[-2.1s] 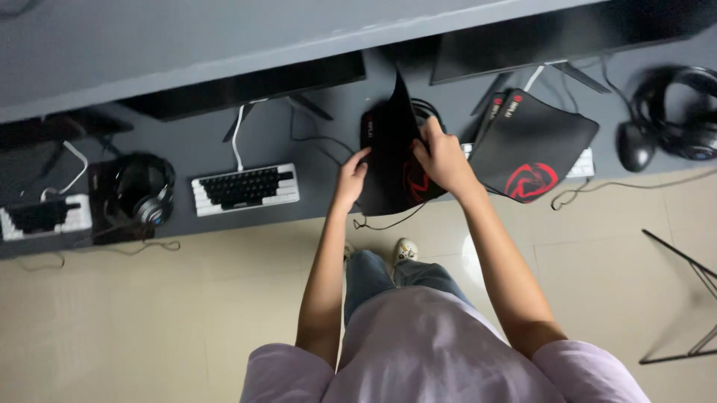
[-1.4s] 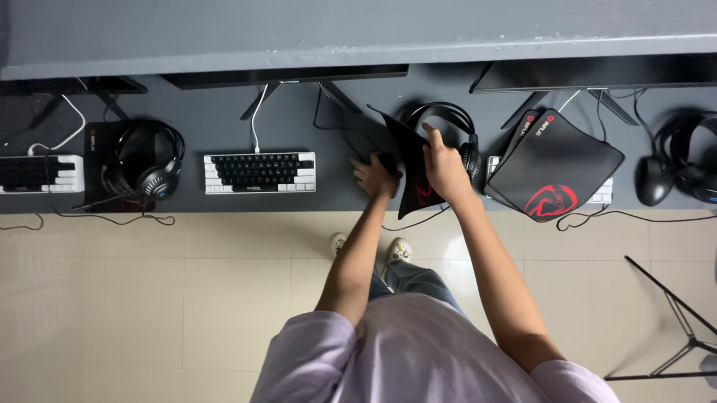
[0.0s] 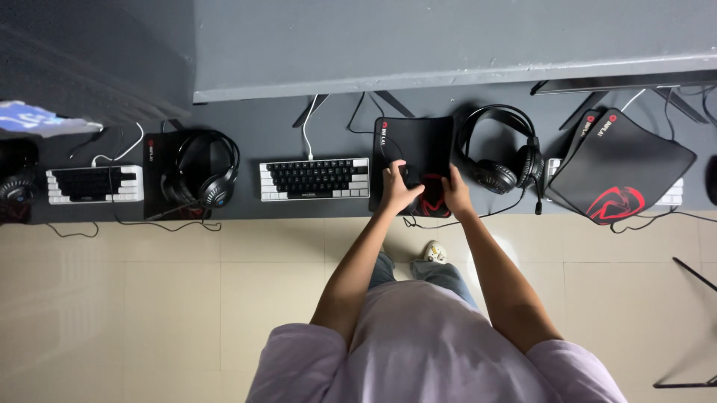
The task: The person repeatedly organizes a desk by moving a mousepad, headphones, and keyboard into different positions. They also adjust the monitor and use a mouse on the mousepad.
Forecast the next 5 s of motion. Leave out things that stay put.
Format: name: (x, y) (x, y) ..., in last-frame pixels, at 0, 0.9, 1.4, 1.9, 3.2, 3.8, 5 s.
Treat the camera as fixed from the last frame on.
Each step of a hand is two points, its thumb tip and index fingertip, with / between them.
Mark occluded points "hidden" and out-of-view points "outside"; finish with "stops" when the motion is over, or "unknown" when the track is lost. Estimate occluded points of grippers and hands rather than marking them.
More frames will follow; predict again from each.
black mousepad with red logo: (413, 165) (408, 166) (403, 156) (397, 153) (393, 152) (395, 153) (416, 167)
left hand: (423, 188)/(403, 161) (416, 184)/(397, 158) (379, 202)/(379, 189) (385, 203)/(383, 203) (385, 204)/(383, 202) (386, 205)/(384, 203) (321, 195)/(291, 184)
right hand: (442, 177)/(446, 162) (440, 189)/(449, 163) (441, 190)/(445, 165) (443, 187)/(438, 174) (436, 198)/(441, 181) (434, 201)/(438, 185) (382, 192)/(389, 167)

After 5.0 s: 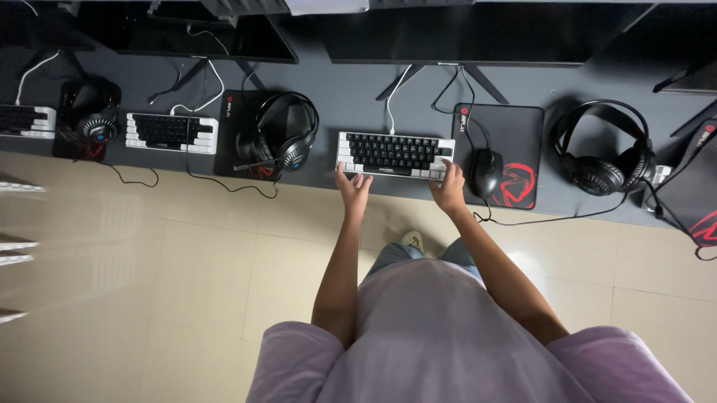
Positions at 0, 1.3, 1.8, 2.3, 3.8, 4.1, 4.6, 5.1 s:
black and white keyboard: (395, 156) (425, 147) stops
black headset with microphone: (603, 148) (653, 138) (572, 139) (535, 140) (501, 130) stops
black mousepad with red logo: (695, 193) (695, 193) (695, 193) (695, 193) (623, 159) (573, 159) (555, 163) (558, 157)
black mousepad with red logo: (699, 128) (699, 128) (699, 128) (699, 128) (699, 128) (699, 128) (610, 116) (591, 115)
left hand: (371, 176)/(342, 161) (512, 184)/(516, 175) (532, 183)/(516, 149) (498, 176)/(489, 147) (548, 179)/(551, 167) (524, 167)/(519, 144) (501, 155)/(488, 142) (498, 155)/(489, 132)
right hand: (433, 182)/(446, 158) (575, 168)/(599, 146) (573, 177)/(580, 164) (527, 172)/(536, 166) (602, 204)/(611, 200) (586, 197)/(596, 193) (566, 185)/(569, 186) (573, 180)/(583, 178)

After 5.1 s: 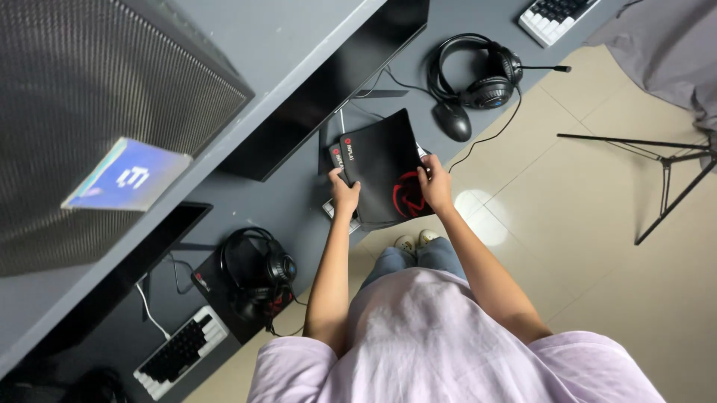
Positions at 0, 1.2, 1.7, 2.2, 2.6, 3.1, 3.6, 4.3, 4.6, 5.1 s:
black mousepad with red logo: (387, 168) (495, 189) (586, 125) (573, 99) (506, 101) (501, 93) (536, 43) stops
black mousepad with red logo: (343, 170) (430, 254) stops
black headset with microphone: (475, 72) (475, 72) (475, 72) (475, 72) (475, 72) (475, 72) (475, 72) (406, 125) (405, 116) (405, 103)
left hand: (359, 181)/(338, 169) (436, 181)/(430, 169) (496, 138)/(487, 120) (500, 115)/(496, 97) (455, 128)/(451, 110) (460, 134)/(442, 120) (479, 133)/(473, 117) (415, 161)/(395, 152) (422, 150)/(396, 137) (418, 132)/(400, 119)
right hand: (419, 167)/(424, 159) (508, 184)/(518, 173) (590, 151)/(600, 112) (591, 116)/(593, 83) (533, 113)/(530, 91) (517, 129)/(523, 101) (485, 146)/(477, 115) (458, 139)/(446, 112) (436, 140)/(437, 104) (432, 122)/(431, 101)

